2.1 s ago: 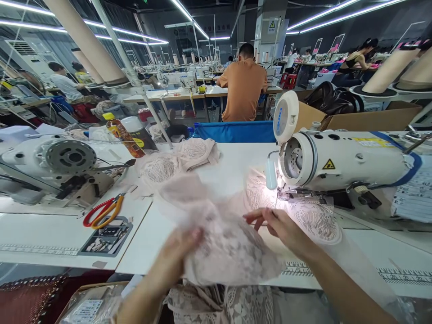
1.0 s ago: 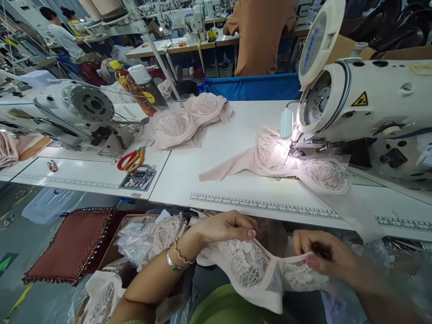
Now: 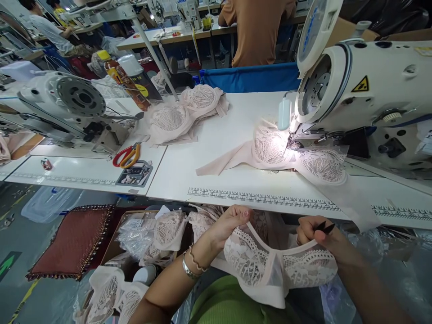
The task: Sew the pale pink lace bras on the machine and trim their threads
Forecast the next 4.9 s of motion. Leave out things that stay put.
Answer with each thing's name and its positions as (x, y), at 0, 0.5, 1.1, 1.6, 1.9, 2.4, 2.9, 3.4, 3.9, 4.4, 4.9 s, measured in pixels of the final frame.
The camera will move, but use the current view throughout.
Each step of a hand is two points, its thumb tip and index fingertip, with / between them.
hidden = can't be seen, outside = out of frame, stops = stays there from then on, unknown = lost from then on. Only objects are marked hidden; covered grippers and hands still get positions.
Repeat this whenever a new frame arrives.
pale pink lace bra: (273, 267) (277, 269) (277, 266) (269, 262) (315, 273) (298, 256) (288, 256) (283, 243) (284, 240) (296, 262) (308, 254)
small black thread snips: (324, 229) (325, 230) (325, 230) (313, 247) (403, 281) (311, 252) (349, 266) (349, 248) (350, 242) (329, 252) (361, 250)
left hand: (250, 213)/(235, 226) (253, 215)/(236, 227) (256, 214)/(237, 224) (272, 217)/(251, 227) (285, 210)/(276, 205) (292, 239)/(291, 235) (276, 226)/(269, 226) (263, 217)/(258, 220) (265, 218)/(261, 219) (309, 249)/(298, 254) (304, 240)/(292, 245)
right hand: (316, 232)/(318, 242) (316, 233)/(318, 242) (316, 233)/(320, 243) (303, 263)/(288, 255) (369, 292)/(365, 310) (300, 238)/(291, 241) (325, 262)/(330, 278) (325, 234)/(326, 243) (327, 230)/(324, 235) (302, 243)/(307, 247) (328, 237)/(329, 249)

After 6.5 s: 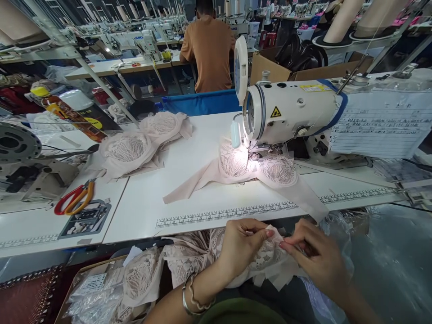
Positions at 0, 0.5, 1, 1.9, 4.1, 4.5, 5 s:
pale pink lace bra: (270, 258) (270, 260) (275, 263) (277, 259) (284, 256) (291, 262) (284, 259)
small black thread snips: (305, 248) (300, 240) (286, 236) (309, 234) hidden (316, 244) (296, 236)
left hand: (277, 228)/(274, 233) (279, 230)/(275, 235) (278, 235)/(280, 243) (264, 241)/(265, 235) (278, 255)/(281, 235) (286, 239)/(283, 250) (292, 235)/(291, 243)
right hand: (281, 237)/(292, 252) (279, 234)/(288, 245) (277, 230)/(278, 237) (286, 226)/(287, 237) unknown

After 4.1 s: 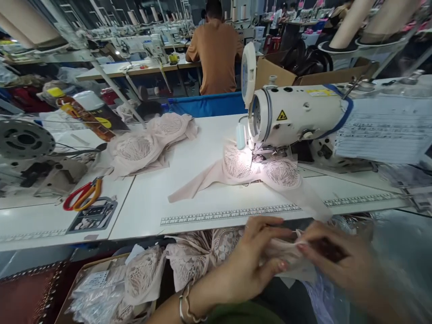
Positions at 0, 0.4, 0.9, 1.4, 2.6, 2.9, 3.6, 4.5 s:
pale pink lace bra: (289, 257) (296, 263) (289, 261) (288, 263) (283, 256) (278, 256) (269, 273) (268, 291)
small black thread snips: hidden (321, 246) (300, 238) (298, 241) (385, 262) (358, 270) (305, 286) (294, 244)
left hand: (283, 256)/(286, 236) (291, 241)/(287, 252) (297, 237)/(296, 245) (294, 240)/(293, 248) (258, 244)/(260, 246) (254, 242)/(250, 241) (267, 285)/(255, 289) (256, 298)/(234, 259)

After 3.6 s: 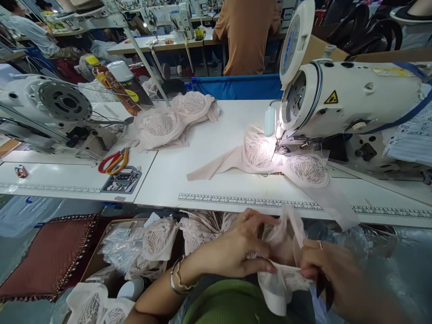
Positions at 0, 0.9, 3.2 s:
pale pink lace bra: (283, 263) (280, 279) hidden
small black thread snips: (323, 283) (313, 241) (307, 157)
left hand: (282, 273)/(267, 274) (270, 283)/(247, 243) (267, 168)/(264, 173)
right hand: (304, 258)/(305, 270) (294, 236)/(315, 252) (297, 154)/(296, 154)

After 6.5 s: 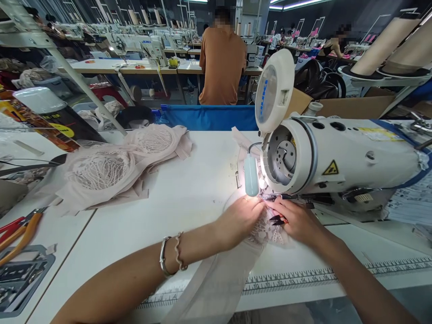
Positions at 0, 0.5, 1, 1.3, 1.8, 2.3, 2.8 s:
pale pink lace bra: (257, 216) (250, 215) (243, 212) (243, 212) (245, 207) (244, 204) (241, 202)
left hand: (254, 210)/(258, 214) (257, 213)/(258, 218) (251, 206)/(250, 214) (252, 207)/(250, 214) (261, 227)/(239, 233) (252, 213)/(255, 216) (258, 219)/(253, 209)
right hand: (283, 212)/(262, 203) (288, 212)/(266, 214) (285, 214)/(261, 212) (287, 212)/(261, 208) (285, 212)/(262, 211) (279, 214)/(263, 213) (281, 213)/(264, 214)

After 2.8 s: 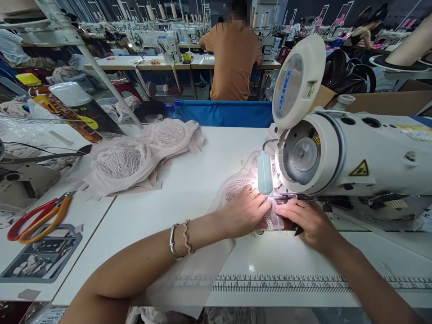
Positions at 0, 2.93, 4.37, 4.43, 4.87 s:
pale pink lace bra: hidden (245, 256) (244, 271) (236, 269) (240, 255)
pale pink lace bra: (253, 200) (246, 163) stops
small black thread snips: (294, 227) hidden (273, 255) (264, 265) (257, 270)
left hand: (268, 219)/(264, 208) (199, 229)/(206, 214) (228, 256)/(245, 259) (223, 242)/(237, 244) (199, 202)/(193, 183)
right hand: (294, 214)/(275, 213) (263, 310)/outside (256, 248)/(264, 268) (247, 261)/(258, 279) (263, 272)/(250, 270)

